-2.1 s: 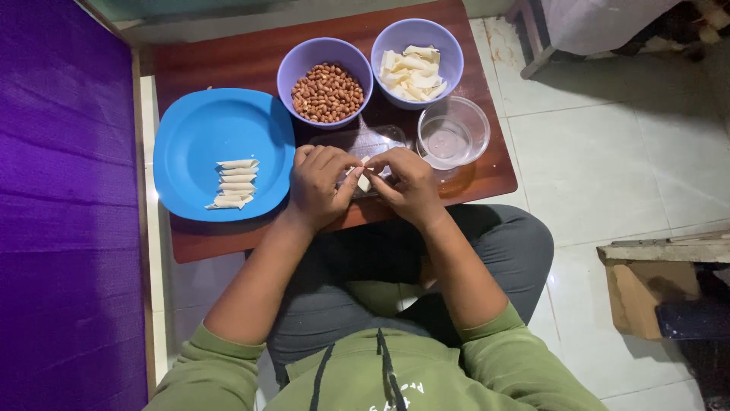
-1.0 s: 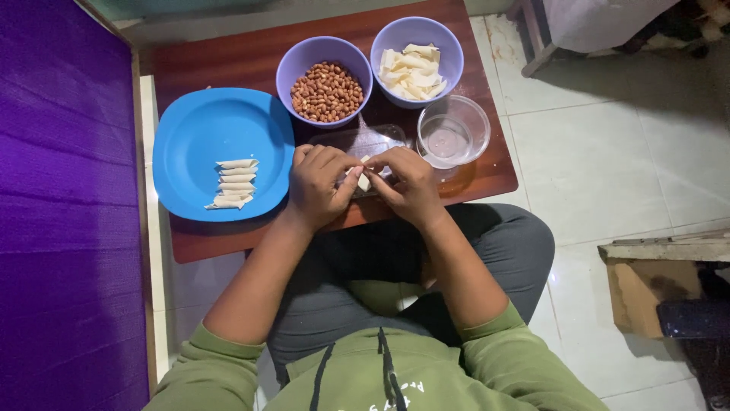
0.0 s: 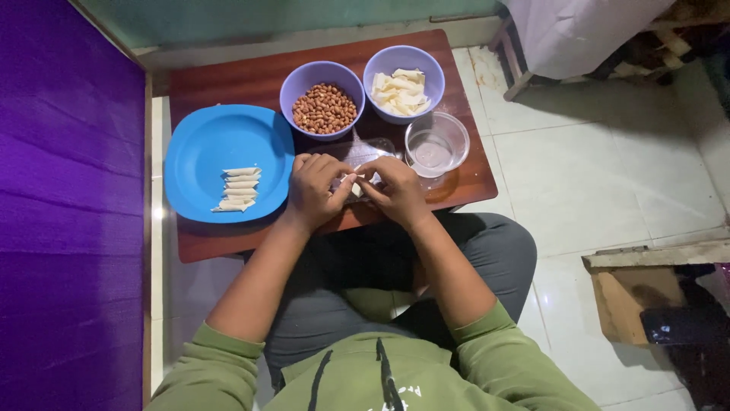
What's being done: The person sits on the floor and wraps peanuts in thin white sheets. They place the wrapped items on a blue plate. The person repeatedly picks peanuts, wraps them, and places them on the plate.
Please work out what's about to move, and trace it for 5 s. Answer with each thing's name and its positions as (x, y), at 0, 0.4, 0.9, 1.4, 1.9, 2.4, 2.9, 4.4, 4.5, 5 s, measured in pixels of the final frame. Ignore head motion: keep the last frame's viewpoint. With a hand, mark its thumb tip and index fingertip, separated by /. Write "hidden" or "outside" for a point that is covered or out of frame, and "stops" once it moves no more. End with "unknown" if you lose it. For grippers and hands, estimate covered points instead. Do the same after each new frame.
left hand: (357, 176)/(351, 174) (357, 176)/(351, 176) (355, 175)/(350, 176) (357, 181)/(345, 177) (358, 195)/(349, 185) stops
right hand: (358, 181)/(359, 172) (359, 181)/(360, 174) (359, 180)/(359, 174) (360, 171)/(362, 168) (368, 178)/(370, 175) (365, 191)/(367, 185) (366, 185)/(369, 180) (368, 174)/(368, 172) stops

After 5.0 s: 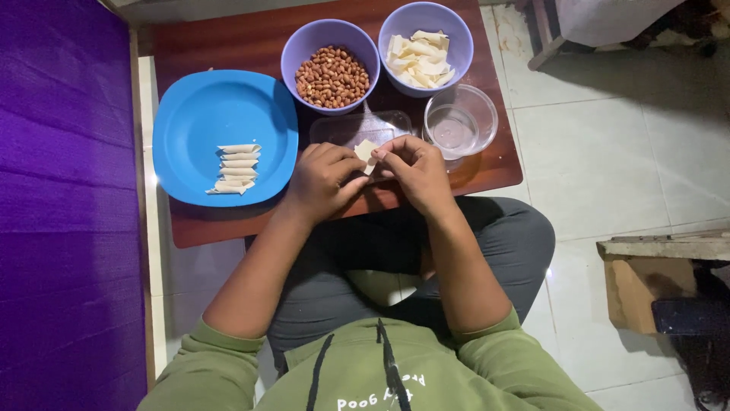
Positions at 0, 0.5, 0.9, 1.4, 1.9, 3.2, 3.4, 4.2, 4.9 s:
right hand: (379, 154)/(379, 152) (380, 152)/(382, 151) (375, 161)/(378, 159) (371, 170)/(376, 167) stops

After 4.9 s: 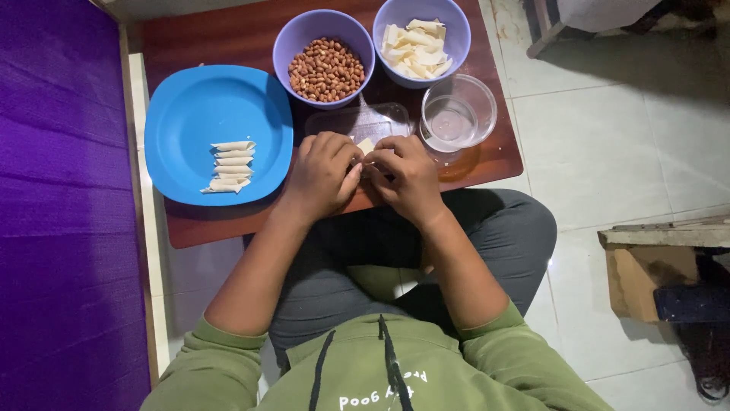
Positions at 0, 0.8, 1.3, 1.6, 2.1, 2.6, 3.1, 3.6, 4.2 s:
thin white pastry wrapper: (366, 150) (365, 155) (364, 157) (364, 160) (364, 160) (366, 161) (364, 163) stops

